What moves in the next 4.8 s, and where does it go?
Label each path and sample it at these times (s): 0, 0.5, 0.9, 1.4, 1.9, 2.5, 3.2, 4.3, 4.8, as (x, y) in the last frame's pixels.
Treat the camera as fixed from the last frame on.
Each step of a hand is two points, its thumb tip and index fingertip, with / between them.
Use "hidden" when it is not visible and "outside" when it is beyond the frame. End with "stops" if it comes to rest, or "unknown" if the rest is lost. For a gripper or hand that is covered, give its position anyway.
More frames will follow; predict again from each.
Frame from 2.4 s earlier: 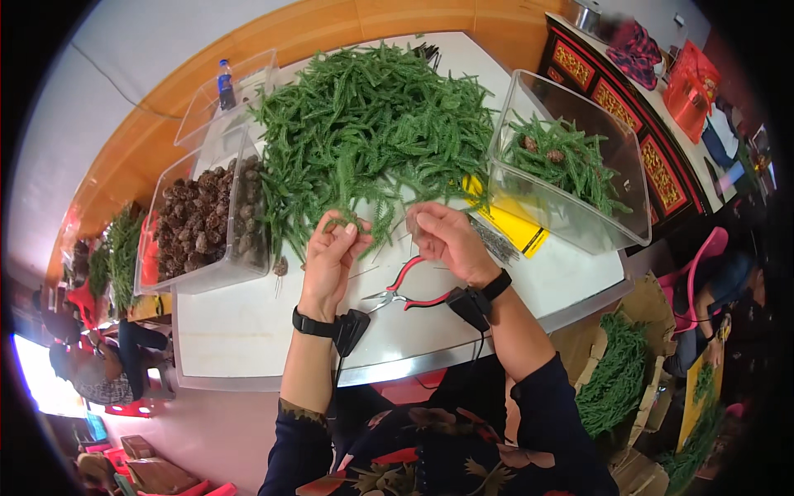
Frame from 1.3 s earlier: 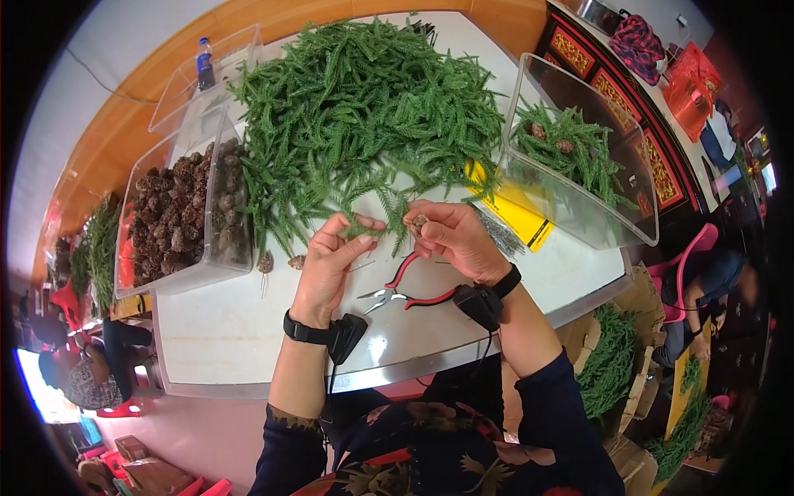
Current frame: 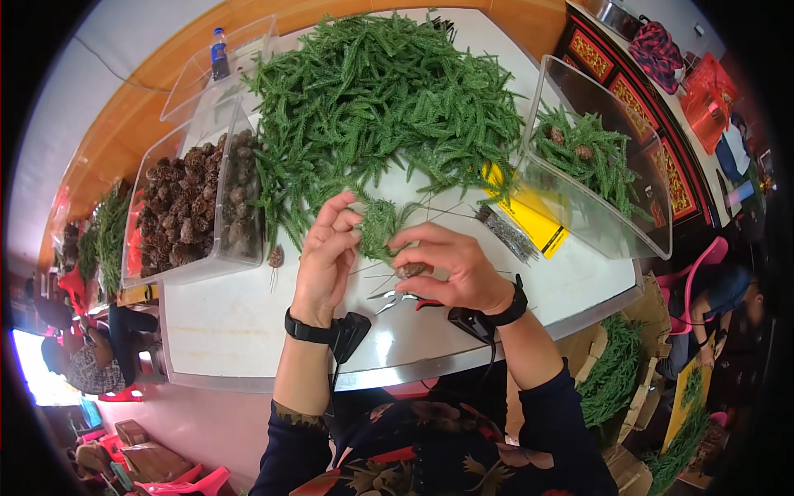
green artificial pine sprig: (377, 229) (369, 240) (376, 234) (359, 217) (382, 225) (385, 228) (370, 271) (392, 345) (372, 330)
small brown pine cone with wire: (414, 268) (410, 259) (421, 240) (446, 213) (442, 222) (447, 228) hidden (428, 319) (408, 349)
left hand: (354, 237)/(352, 197) (342, 240)/(350, 207) (354, 224)/(360, 223) (328, 214)/(343, 215) (371, 244)/(373, 229) (373, 243)/(375, 228) (349, 283)/(347, 274) (374, 344)/(376, 323) (356, 331)/(355, 326)
right hand: (403, 290)/(399, 268) (410, 269)/(397, 258) (417, 251)/(407, 236) (454, 208)/(431, 198) (452, 219)/(423, 207) (457, 231)/(430, 219) (443, 236)/(421, 226) (405, 343)/(404, 330) (397, 355)/(401, 336)

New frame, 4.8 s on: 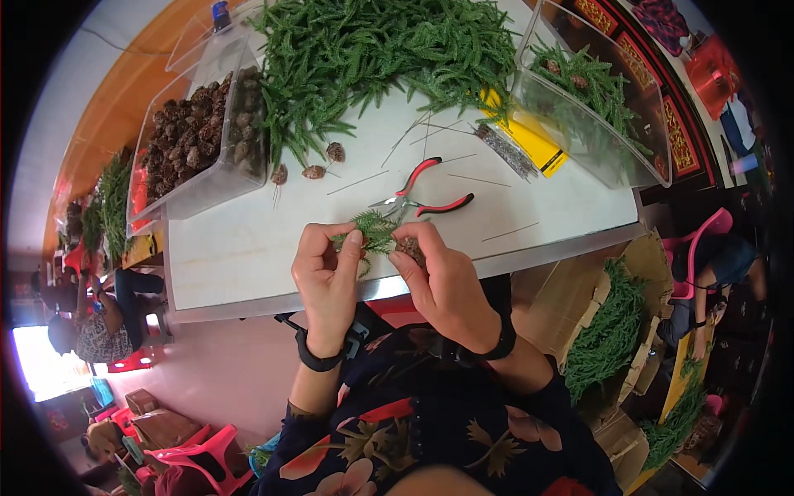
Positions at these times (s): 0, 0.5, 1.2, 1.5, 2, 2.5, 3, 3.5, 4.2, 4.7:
green artificial pine sprig: (372, 232) (375, 233) (381, 238) (383, 239) (382, 242) (385, 243) (383, 244) (379, 252) (377, 264) (376, 262)
small brown pine cone with wire: (408, 250) (402, 260) (406, 262) (410, 266) (412, 270) (410, 267) (400, 269) (391, 272) hidden hidden
left hand: (356, 235)/(355, 230) (357, 243)/(353, 240) (344, 245)/(360, 233) (353, 250)/(363, 239) (341, 247)/(358, 238) (356, 254)/(363, 241) (370, 261)/(376, 254) (377, 265)/(375, 259) (388, 270)/(383, 255) (370, 262)/(374, 250)
right hand: (397, 257)/(401, 237) (392, 267)/(393, 252) (395, 267)/(395, 252) (400, 271)/(399, 258) (400, 274)/(398, 264) (399, 272)/(397, 264) (392, 273)/(396, 246) (402, 273)/(395, 239) (389, 247)/(394, 241) (393, 252)/(388, 245)

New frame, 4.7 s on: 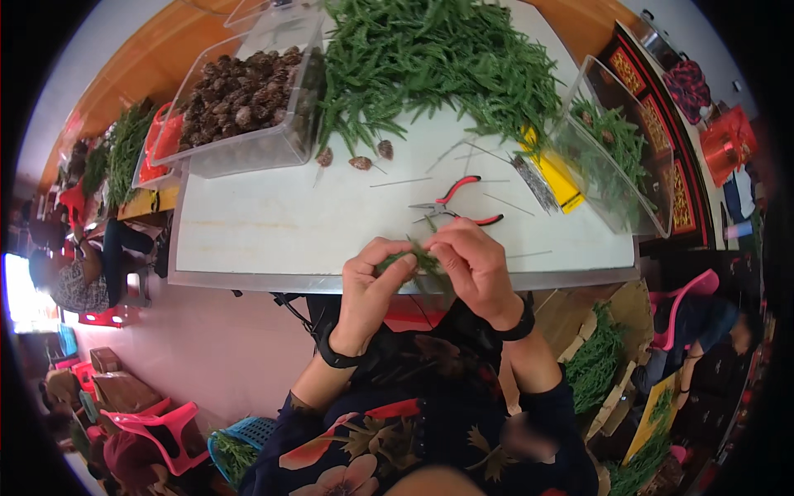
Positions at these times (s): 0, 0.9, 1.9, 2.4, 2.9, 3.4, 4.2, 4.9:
green artificial pine sprig: (416, 259) (417, 275) (421, 312) (419, 328) (418, 314) (416, 278) (405, 270) (405, 277)
red-handled needle-nose pliers: (449, 206) (449, 206) (449, 206) (449, 206) (449, 206) (449, 206) (449, 206) (472, 232)
left hand: (408, 259)/(413, 248) (410, 264)/(417, 259) (412, 277)/(420, 280) (410, 279)/(419, 280) (413, 291)/(421, 292) (421, 267)/(417, 260) (399, 257)/(396, 257) (390, 263)/(395, 263)
right hand: (436, 252)/(434, 245) (424, 253)/(422, 245) (437, 279)/(437, 272) (442, 281)/(434, 277) (444, 291)/(434, 287) (435, 265)/(437, 246) (470, 230)/(463, 181) (478, 251)/(465, 225)

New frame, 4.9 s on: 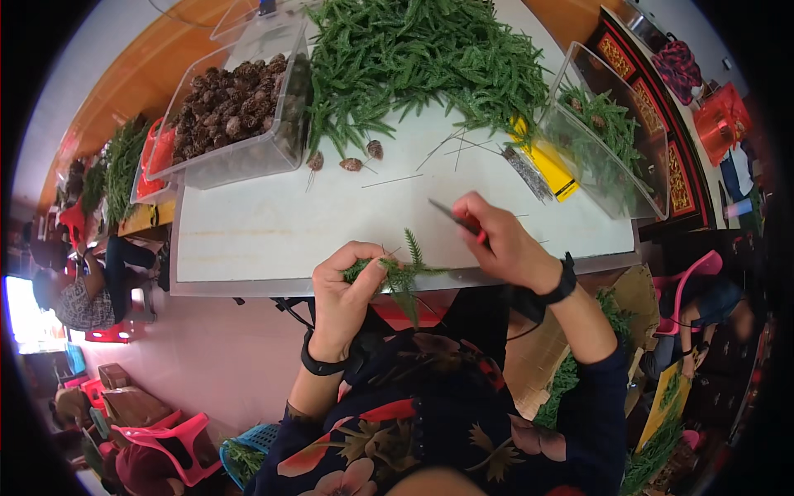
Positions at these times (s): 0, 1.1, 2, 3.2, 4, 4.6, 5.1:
green artificial pine sprig: (397, 273) (416, 334) (411, 335) (413, 326) (394, 280) (394, 278) (400, 281)
red-handled needle-nose pliers: (463, 223) (441, 273) (439, 274) (448, 261) (439, 265) (435, 257) (436, 255)
left hand: (381, 260)/(386, 259) (397, 294)/(404, 293) (393, 297)/(398, 295) (387, 287)/(398, 280) (393, 263)/(392, 258) (387, 259)/(389, 257) (392, 266)/(395, 265)
right hand: (470, 242)/(455, 216) (461, 278)/(446, 262) (451, 276)/(441, 258) (462, 261)/(450, 245) (449, 283)/(458, 268) (450, 269)/(455, 250) (450, 264)/(450, 244)

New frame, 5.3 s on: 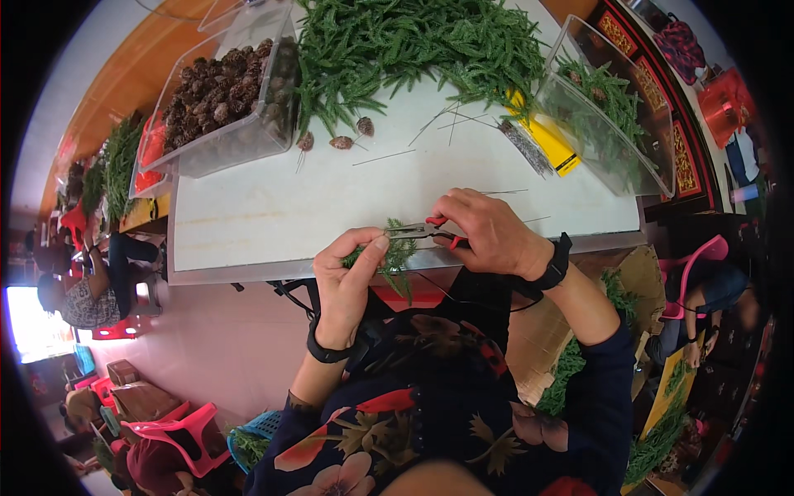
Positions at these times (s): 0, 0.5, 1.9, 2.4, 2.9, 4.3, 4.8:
green artificial pine sprig: (392, 258) (405, 284) hidden (393, 127) (388, 123) (392, 131) (397, 134)
red-handled needle-nose pliers: (429, 231) (433, 239) (457, 111) (432, 122) (424, 124) (425, 129) (430, 114)
left hand: (381, 242)/(385, 240) (392, 258)/(398, 255) (397, 109)/(400, 103) (391, 118)/(392, 112) (383, 111)/(384, 104) (387, 122)/(391, 112) (394, 114)/(399, 109)
right hand: (444, 241)/(444, 221) (454, 241)/(442, 226) (457, 129)/(460, 125) (430, 145)/(439, 122) (422, 149)/(429, 122) (422, 154)/(422, 139) (435, 131)/(439, 105)

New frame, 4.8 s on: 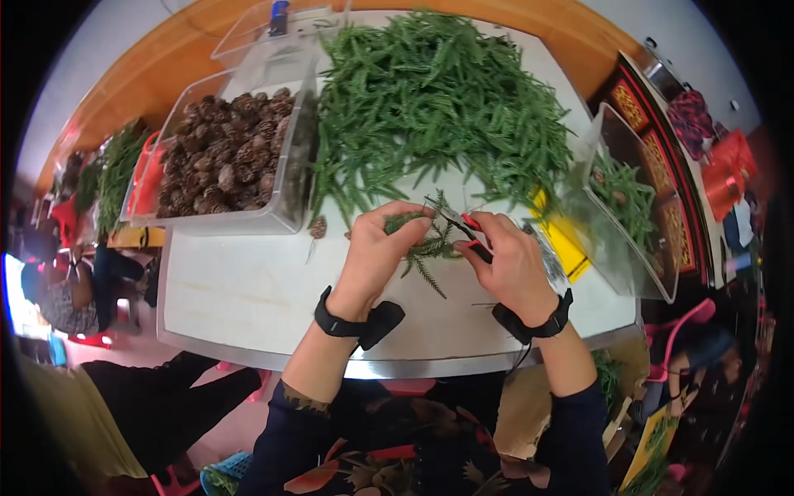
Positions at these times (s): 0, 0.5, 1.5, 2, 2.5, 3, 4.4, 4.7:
green artificial pine sprig: (424, 244) (449, 265) (437, 318) (441, 333) (438, 333) (436, 334) (450, 397) (447, 378)
red-handled needle-nose pliers: (460, 226) (506, 237) (475, 311) (478, 332) (468, 332) (463, 338) (474, 359) (473, 352)
left hand: (425, 223)/(429, 215) (448, 251)/(452, 232) (432, 326)/(426, 306) (436, 334)/(433, 317) (433, 334)/(430, 317) (432, 333)/(431, 317) (429, 375)/(442, 364) (436, 363)/(445, 349)
right hand: (462, 245)/(471, 217) (540, 248)/(539, 211) (472, 347)/(472, 323) (479, 370)/(466, 333) (467, 366)/(464, 340) (458, 371)/(472, 354) (485, 388)/(483, 359) (475, 386)/(482, 359)

